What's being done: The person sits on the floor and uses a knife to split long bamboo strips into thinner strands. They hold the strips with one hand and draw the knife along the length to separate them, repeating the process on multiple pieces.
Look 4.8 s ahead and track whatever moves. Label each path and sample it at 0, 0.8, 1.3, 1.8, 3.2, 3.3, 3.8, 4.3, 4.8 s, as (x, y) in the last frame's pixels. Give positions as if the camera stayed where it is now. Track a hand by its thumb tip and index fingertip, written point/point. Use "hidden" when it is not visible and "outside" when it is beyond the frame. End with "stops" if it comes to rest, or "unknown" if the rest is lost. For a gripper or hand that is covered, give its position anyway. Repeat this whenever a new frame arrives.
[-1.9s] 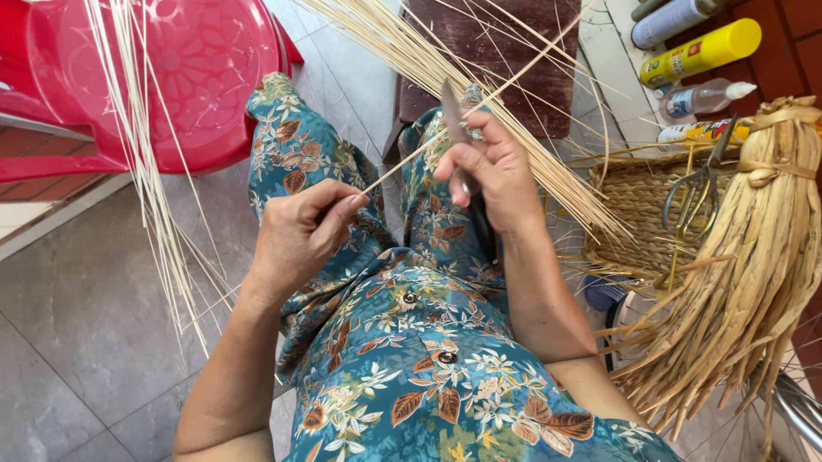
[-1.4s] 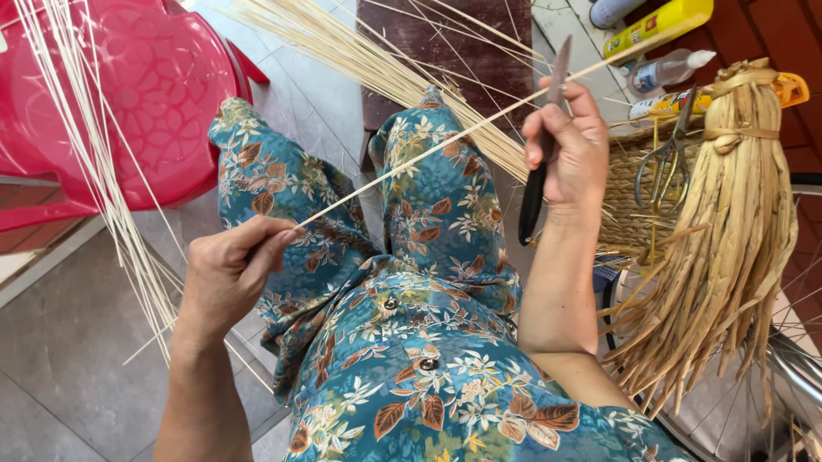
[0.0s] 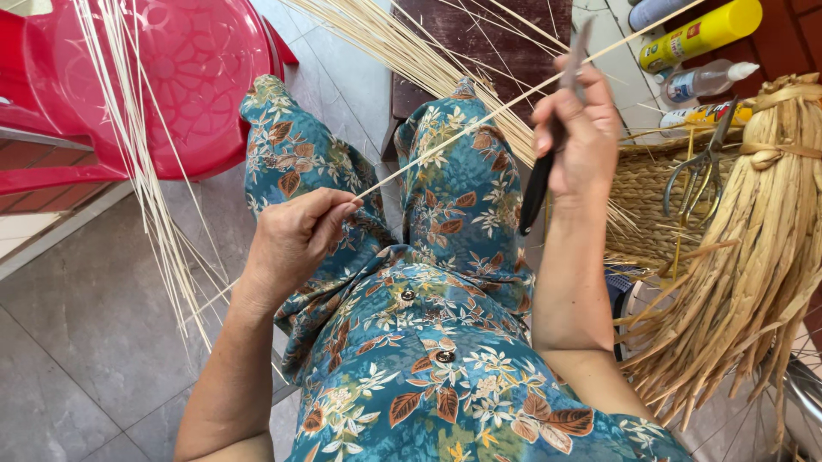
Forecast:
black-handled knife: (555, 128) (490, 153) (459, 163) (576, 131) (502, 150) (541, 131) (447, 186) (460, 175) (438, 190)
thin bamboo strip: (439, 148) (413, 153) (384, 166) (366, 182) (396, 168) (420, 153) (439, 137) (406, 162) (424, 151)
left hand: (351, 205)/(353, 203) (342, 204)/(351, 203) (354, 193)/(362, 184) (313, 209)/(320, 203) (349, 197)/(352, 198) (339, 201)/(343, 202) (382, 186)/(387, 178) (368, 193)/(371, 190) (390, 183)/(396, 177)
right hand: (561, 82)/(563, 57) (480, 128)/(472, 103) (450, 139)/(441, 115) (580, 99)/(577, 73) (499, 125)/(490, 104) (544, 94)/(542, 70) (434, 171)/(426, 143) (449, 154)/(440, 134) (427, 174)/(415, 150)

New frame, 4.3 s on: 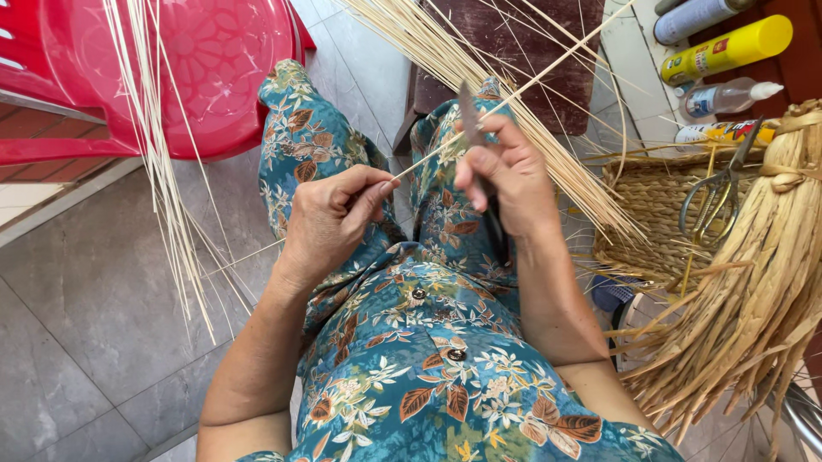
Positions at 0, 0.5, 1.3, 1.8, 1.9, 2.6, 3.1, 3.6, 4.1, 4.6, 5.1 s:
black-handled knife: (483, 173) (460, 186) (565, 133) (491, 168) (514, 158) (567, 139) (514, 159) (567, 146) (601, 152) (659, 155) (526, 157)
thin bamboo strip: (430, 155) (450, 145) (472, 140) (459, 139) (466, 139) (485, 133) (463, 137) (447, 144) (474, 151) (539, 175) (398, 116)
left hand: (390, 183)/(393, 180) (414, 175)/(420, 169) (389, 188)/(394, 186) (411, 174)/(418, 166) (400, 176)/(408, 170) (385, 180)/(394, 178) (388, 175)/(400, 171) (338, 183)/(345, 180) (251, 209)/(239, 160) (349, 104)/(310, 10) (401, 114)/(418, 111)
right hand: (474, 150)/(466, 129) (451, 169)/(440, 143) (567, 102)/(567, 77) (481, 143)/(481, 115) (499, 134)/(504, 103) (566, 114)/(570, 81) (503, 136)/(506, 108) (570, 114)/(569, 93) (614, 116)/(617, 90) (689, 120)/(702, 86) (534, 111)/(524, 91)

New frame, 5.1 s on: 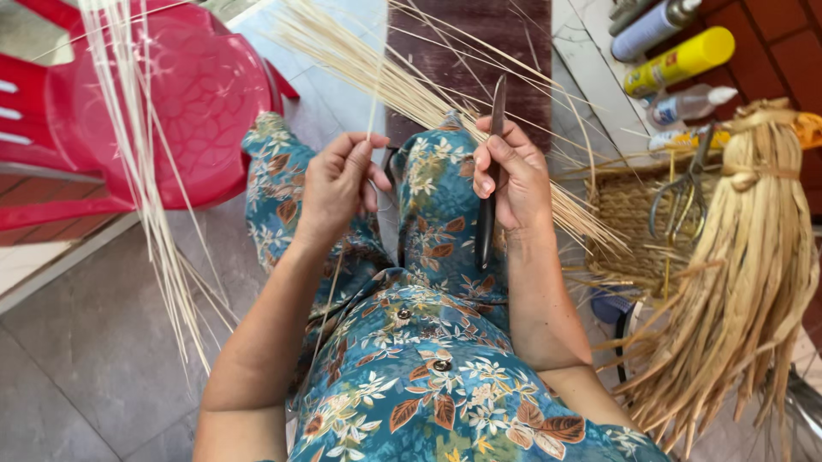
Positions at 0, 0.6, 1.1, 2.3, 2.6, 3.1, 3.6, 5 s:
black-handled knife: (491, 173) (447, 152) (402, 221) (529, 200) (497, 211) (602, 160) (552, 124) (463, 133)
thin bamboo strip: (366, 148) (411, 155) (388, 156) (409, 208) (429, 204) (314, 154) (406, 142) (398, 173)
left hand: (368, 145)/(385, 141) (395, 181)/(410, 173) (398, 91)/(388, 53) (469, 122)/(478, 103) (484, 141)/(483, 128) (326, 147)/(335, 147) (362, 170)/(369, 171) (383, 215)/(396, 200)
right hand: (491, 131)/(481, 113) (435, 118)/(428, 116) (373, 227)/(372, 227) (543, 166)/(511, 146) (507, 179)/(494, 111) (646, 97)/(624, 63) (560, 56)/(555, 62) (431, 87)/(430, 84)

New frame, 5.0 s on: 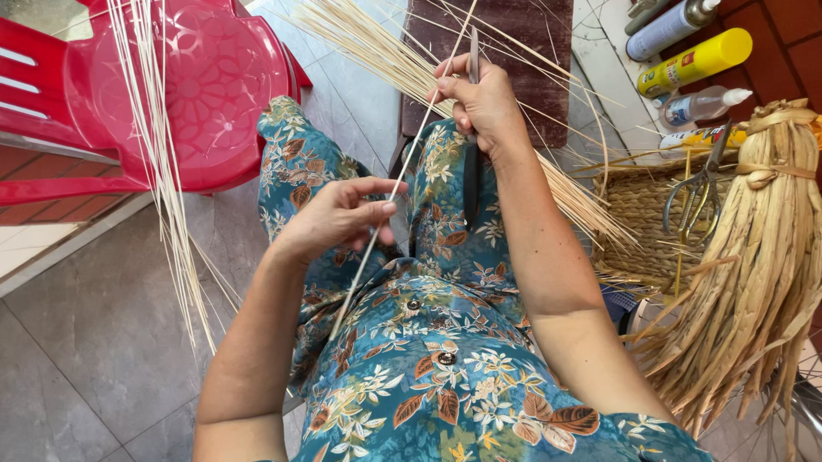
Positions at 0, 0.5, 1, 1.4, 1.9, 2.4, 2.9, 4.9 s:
black-handled knife: (473, 126) (463, 132) (446, 146) (434, 159) (439, 157) (460, 149) (606, 115) hidden
thin bamboo strip: (406, 164) (404, 151) (299, 152) (160, 221) (172, 232) hidden hidden hidden
left hand: (391, 206)/(403, 192) (404, 171)/(410, 161) (301, 162)/(311, 156) (161, 202)/(166, 196) (169, 227)/(165, 228) (396, 113)/(400, 106) (514, 101)/(500, 132) (408, 21)/(423, 18)
right hand: (442, 78)/(441, 74) (429, 82)/(431, 83) (433, 95)/(427, 87) (436, 95)/(430, 88) (450, 90)/(440, 87) (466, 86)/(448, 85) (576, 64)/(557, 65) unknown

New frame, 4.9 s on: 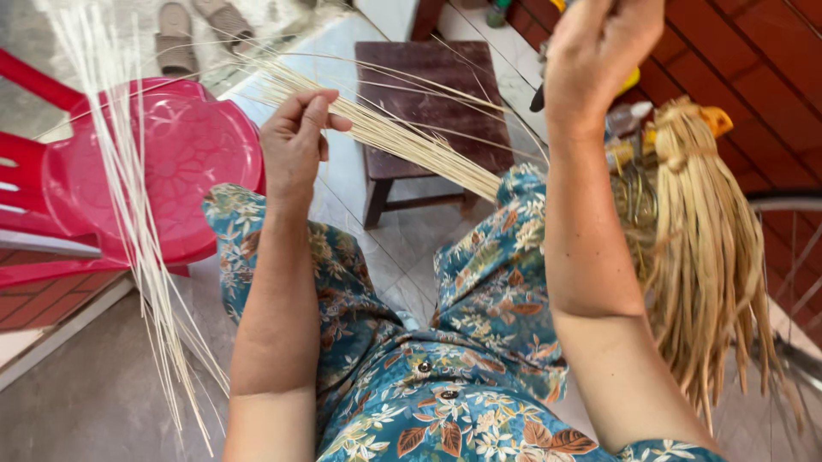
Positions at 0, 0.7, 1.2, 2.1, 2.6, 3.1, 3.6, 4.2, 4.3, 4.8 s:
black-handled knife: hidden (406, 105) (415, 65) (616, 42) (426, 102) (423, 133) stops
metal scissors: (637, 182) (637, 182) (637, 182) (637, 182) (637, 182) (627, 193) (618, 203) (604, 156) (583, 148) (595, 163)
thin bamboo strip: (321, 105) (364, 119) (376, 145) (201, 196) (297, 137) (341, 116) (387, 138) (433, 127) (438, 135) (447, 152)
left hand: (320, 96)/(333, 91) (360, 147)/(372, 165) (368, 153)/(379, 168) (172, 145)/(197, 177) (300, 111)/(309, 97) (349, 113)/(352, 100) (386, 148)/(395, 145) (391, 169)/(397, 169) (392, 174)/(398, 174) (393, 177)/(397, 180)

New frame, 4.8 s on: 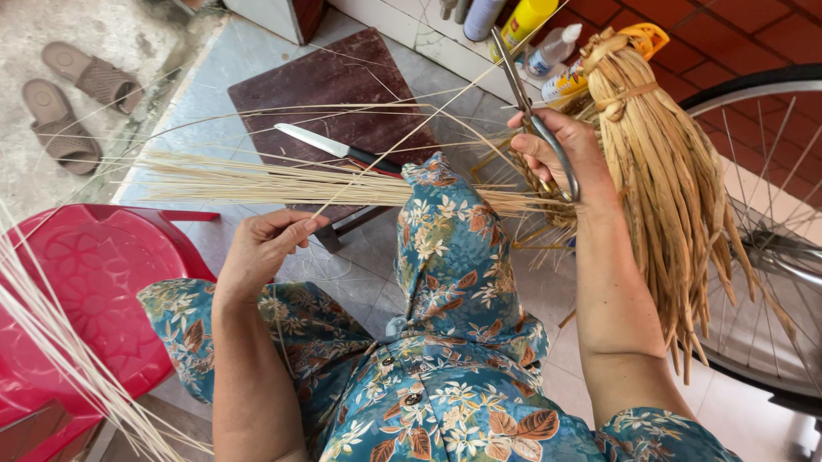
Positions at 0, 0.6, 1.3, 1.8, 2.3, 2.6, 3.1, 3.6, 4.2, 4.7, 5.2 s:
black-handled knife: (343, 149) (343, 149) (343, 149) (343, 149) (334, 149) (334, 150) (319, 103) (301, 195) (288, 161) (318, 151) (396, 90)
metal scissors: (530, 113) (590, 128) (580, 131) stops
thin bamboo strip: (366, 168) (290, 176) (304, 194) (245, 190) (229, 186) (172, 205) (178, 184) (236, 186) (267, 161) (284, 156) (276, 172)
left hand: (318, 217)/(327, 215) (301, 197)/(304, 183) (309, 200)/(314, 188) (221, 168)/(229, 163) (199, 171)/(207, 161) (158, 189)/(157, 178) (167, 192)/(163, 183) (224, 182)/(234, 167) (229, 201)/(232, 187) (254, 198)/(255, 194) (241, 209)/(243, 204)
right hand: (511, 139)/(512, 125) (580, 152)/(604, 120) (578, 154)/(606, 123) (393, 149)/(384, 131) (367, 166)/(360, 141) (371, 151)/(363, 133) (325, 117)/(302, 105) (287, 190)/(271, 140) (296, 173)/(276, 131) (312, 158)/(304, 119) (388, 83)/(387, 56)

